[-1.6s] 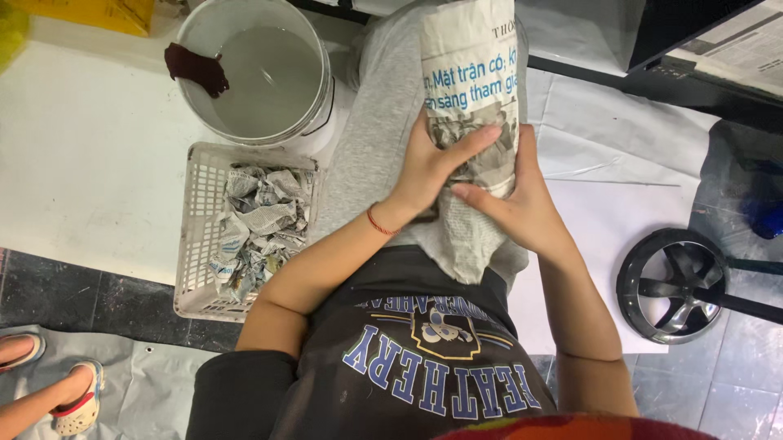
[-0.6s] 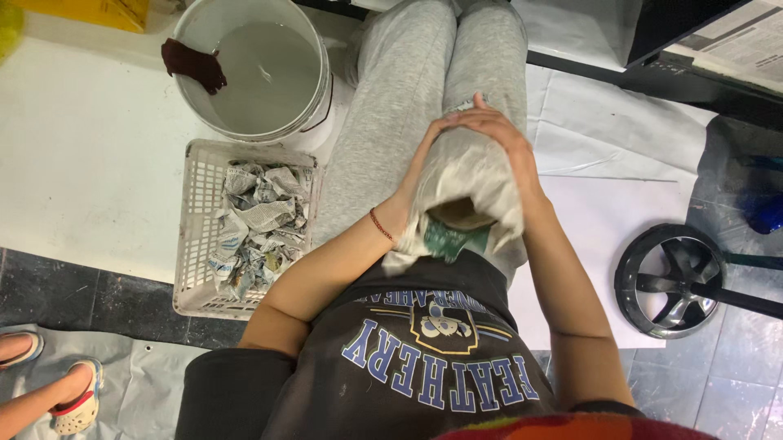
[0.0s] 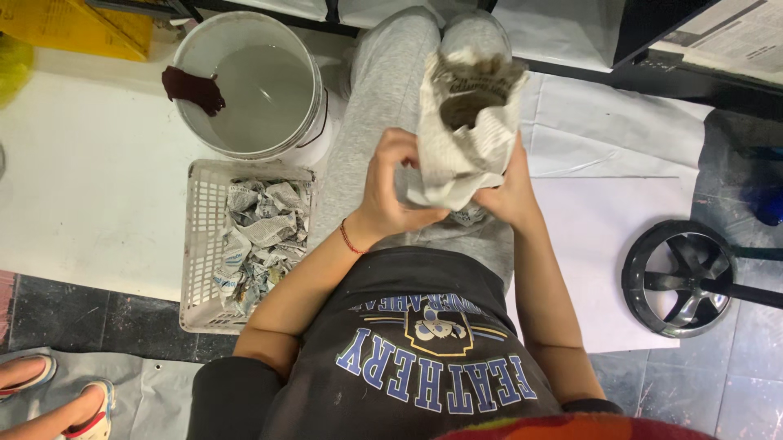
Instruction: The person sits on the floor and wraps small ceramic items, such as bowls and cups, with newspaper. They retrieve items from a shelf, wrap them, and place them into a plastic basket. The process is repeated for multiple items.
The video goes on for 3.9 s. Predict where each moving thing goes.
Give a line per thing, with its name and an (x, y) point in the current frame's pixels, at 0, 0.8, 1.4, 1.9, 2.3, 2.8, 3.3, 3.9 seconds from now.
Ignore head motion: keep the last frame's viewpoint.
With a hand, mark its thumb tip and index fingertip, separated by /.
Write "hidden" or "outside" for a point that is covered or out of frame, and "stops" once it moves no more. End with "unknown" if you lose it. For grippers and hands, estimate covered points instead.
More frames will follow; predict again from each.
newspaper-wrapped cup: (467, 137) (457, 169) (456, 175) (444, 164) (449, 170) (443, 167) (452, 170) (431, 145)
left hand: (454, 198)/(421, 147) (440, 157)/(432, 100) (471, 193)/(448, 174) (431, 210)/(459, 203) (457, 181)/(439, 166) (449, 178)/(437, 143) (448, 183)/(451, 173) (439, 169)/(421, 159)
right hand: (455, 187)/(490, 109) (449, 222)/(470, 141) (436, 207)/(458, 138) (434, 203)/(455, 137) (425, 212)/(447, 137) (426, 212)/(454, 135) (428, 213)/(454, 138) (419, 184)/(438, 114)

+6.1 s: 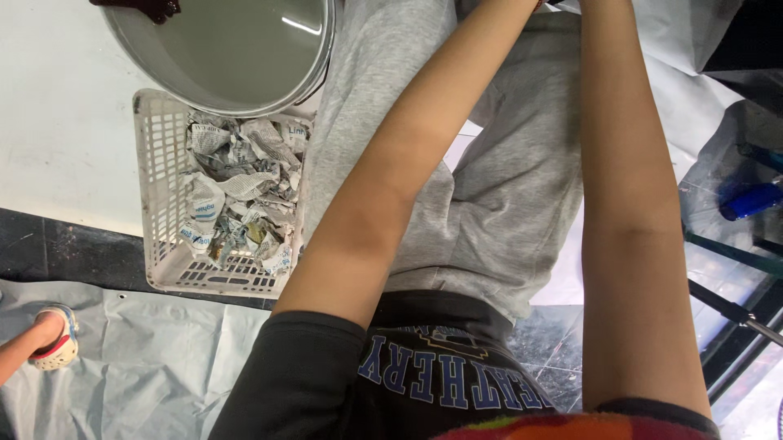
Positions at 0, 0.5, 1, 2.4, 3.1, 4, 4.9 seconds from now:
newspaper sheet with blue headline: (228, 196) (228, 196) (228, 196) (208, 208) (205, 211) (178, 253) (63, 330)
left hand: outside outside outside (220, 230)/(204, 214) (262, 240)/(257, 228) (205, 291)/(169, 253) outside

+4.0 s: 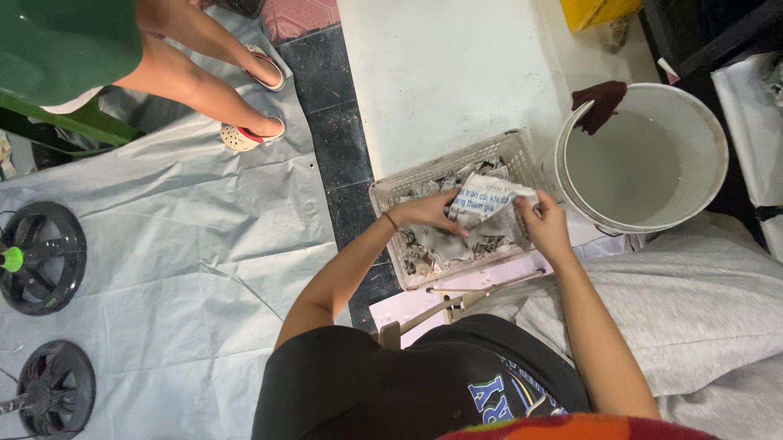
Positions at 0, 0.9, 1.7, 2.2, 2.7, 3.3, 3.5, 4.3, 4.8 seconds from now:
newspaper sheet with blue headline: (485, 208) (478, 162) (651, 184) (724, 247) (711, 286) (685, 293) (682, 287) (681, 298) (682, 303)
left hand: (464, 235)/(469, 199) (461, 85)/(459, 57) (612, 90)/(606, 57) (670, 155)/(667, 130) (683, 202)/(685, 178) (647, 196)/(660, 149) (653, 193)/(659, 135) (640, 217)/(654, 201) (644, 216)/(661, 198)
right hand: (518, 203)/(519, 197) (556, 239)/(552, 220) (740, 272)/(743, 261) unknown

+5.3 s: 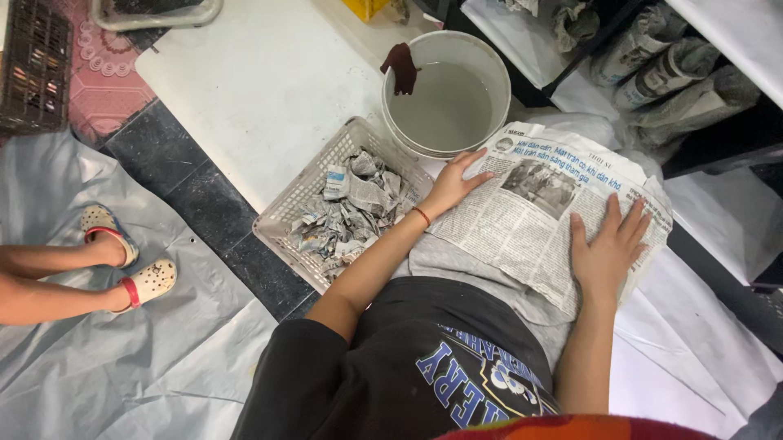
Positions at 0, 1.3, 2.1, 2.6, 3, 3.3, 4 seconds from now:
newspaper sheet with blue headline: (551, 214) (534, 203) (546, 168) (561, 175) (560, 177) (562, 174) (566, 200)
dark red cloth: (400, 67) (400, 67) (400, 67) (411, 65) (426, 87) (416, 115) (461, 166)
white plastic bucket: (445, 94) (445, 94) (445, 94) (470, 92) (474, 91) (480, 79) (480, 75)
left hand: (492, 177)/(485, 148) (471, 160)/(468, 131) (446, 92)/(444, 89) (431, 69)/(432, 48) (421, 68)/(424, 55) (426, 100)/(427, 85) (464, 83)/(491, 94)
right hand: (572, 217)/(614, 197) (553, 200)/(580, 179) (483, 149)/(500, 111) (502, 114)/(504, 105) (506, 116)/(509, 108) (479, 120)/(489, 83) (491, 139)/(473, 115)

